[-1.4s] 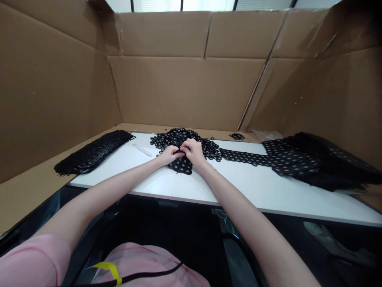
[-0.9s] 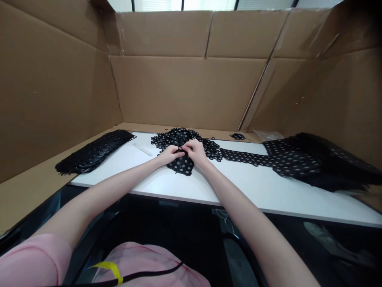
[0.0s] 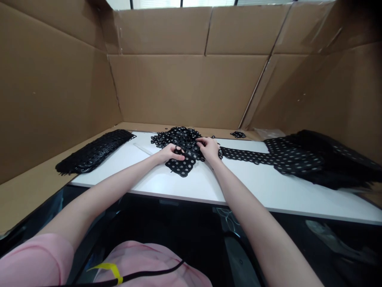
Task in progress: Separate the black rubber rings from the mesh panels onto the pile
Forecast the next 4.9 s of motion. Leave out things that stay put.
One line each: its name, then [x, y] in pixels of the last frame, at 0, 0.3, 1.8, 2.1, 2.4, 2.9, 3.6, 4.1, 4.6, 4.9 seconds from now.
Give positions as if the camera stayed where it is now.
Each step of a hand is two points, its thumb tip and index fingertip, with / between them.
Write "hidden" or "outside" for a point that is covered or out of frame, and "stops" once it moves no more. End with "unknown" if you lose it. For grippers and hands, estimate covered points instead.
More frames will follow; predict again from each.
black rubber ring mesh panel: [181, 163] [176, 164] [176, 159] [175, 159] [176, 158] [183, 153] [184, 158] stops
left hand: [185, 159]/[183, 155] [185, 159]/[178, 153] [184, 155]/[179, 150] [183, 156]/[173, 149] [183, 152]/[174, 149] [184, 154]/[182, 151] [186, 154]/[179, 156] [185, 153]/[186, 152] stops
right hand: [198, 142]/[197, 141] [196, 139]/[194, 140] [187, 144]/[182, 145] [205, 137]/[200, 138] [198, 141]/[193, 139] [193, 141]/[194, 142] [180, 146]/[178, 146] [183, 146]/[180, 146] [188, 141]/[185, 144] [194, 138]/[191, 141]

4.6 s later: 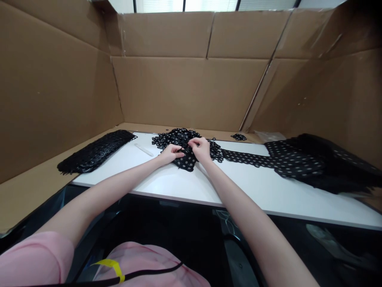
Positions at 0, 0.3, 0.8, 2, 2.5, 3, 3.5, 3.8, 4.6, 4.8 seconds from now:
black rubber ring mesh panel: [185, 159] [186, 159] [181, 161] [180, 158] stops
left hand: [187, 156]/[185, 155] [186, 155]/[185, 155] [184, 165]/[183, 156] [185, 154]/[184, 151] [184, 154]/[180, 151] [184, 154]/[180, 150] [184, 153]/[180, 150] [184, 154]/[179, 151] [185, 156]/[175, 152] [185, 154]/[179, 152]
right hand: [190, 143]/[187, 146] [195, 139]/[192, 143] [198, 146]/[196, 145] [188, 146]/[184, 148] [186, 150]/[184, 152] [185, 149]/[185, 147] [187, 148]/[181, 149] [187, 148]/[182, 151] [202, 136]/[196, 142] [212, 136]/[206, 139]

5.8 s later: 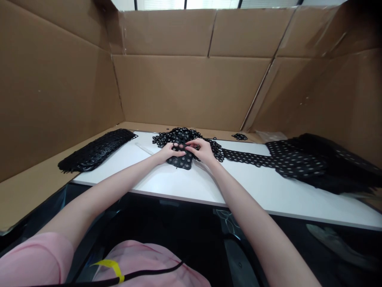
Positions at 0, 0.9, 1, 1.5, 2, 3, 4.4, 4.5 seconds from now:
left hand: [186, 154]/[184, 149] [188, 160]/[184, 156] [187, 158]/[183, 157] [187, 157]/[184, 155] [188, 158]/[174, 156] [186, 159]/[182, 159] [188, 160]/[183, 153] [188, 160]/[183, 152]
right hand: [187, 147]/[186, 145] [182, 150]/[184, 146] [183, 149]/[184, 145] [184, 148]/[183, 148] [185, 150]/[185, 153] [190, 143]/[186, 148] [206, 136]/[201, 138] [209, 135]/[203, 136]

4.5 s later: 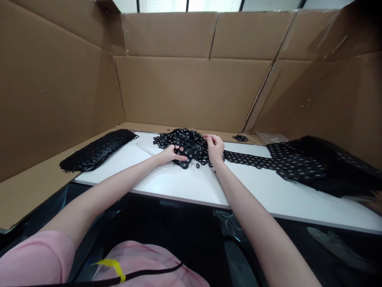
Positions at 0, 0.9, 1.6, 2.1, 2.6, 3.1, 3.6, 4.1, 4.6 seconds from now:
right hand: [209, 135]/[203, 137] [192, 142]/[191, 144] [183, 153]/[183, 151] [185, 151]/[184, 150] [187, 149]/[185, 152] [210, 137]/[205, 142] [194, 143]/[195, 146] [213, 136]/[208, 138] [208, 135]/[206, 133]

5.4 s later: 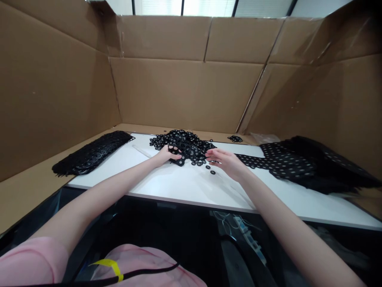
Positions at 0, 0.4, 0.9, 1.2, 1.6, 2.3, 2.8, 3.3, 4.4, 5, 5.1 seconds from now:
black rubber ring mesh panel: [176, 155] [178, 153] [183, 151] [184, 154] [185, 156] [186, 157] [187, 156] [185, 156] [183, 151] stops
right hand: [211, 150]/[207, 153] [181, 152]/[182, 141] [189, 146]/[189, 141] [180, 151]/[178, 150] [185, 148]/[180, 152] [186, 150]/[180, 152] [188, 145]/[185, 148] [197, 147]/[194, 146] [182, 155]/[182, 151] stops

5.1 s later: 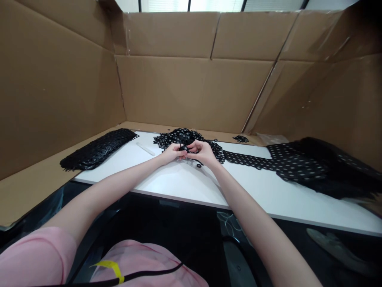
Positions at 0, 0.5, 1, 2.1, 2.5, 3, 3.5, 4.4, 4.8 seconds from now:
right hand: [185, 155]/[188, 149] [188, 156]/[188, 150] [187, 154]/[188, 149] [186, 154]/[189, 155] [186, 155]/[191, 156] [190, 150]/[190, 153] [196, 144]/[195, 146] [192, 146]/[192, 143] [200, 142]/[200, 138]

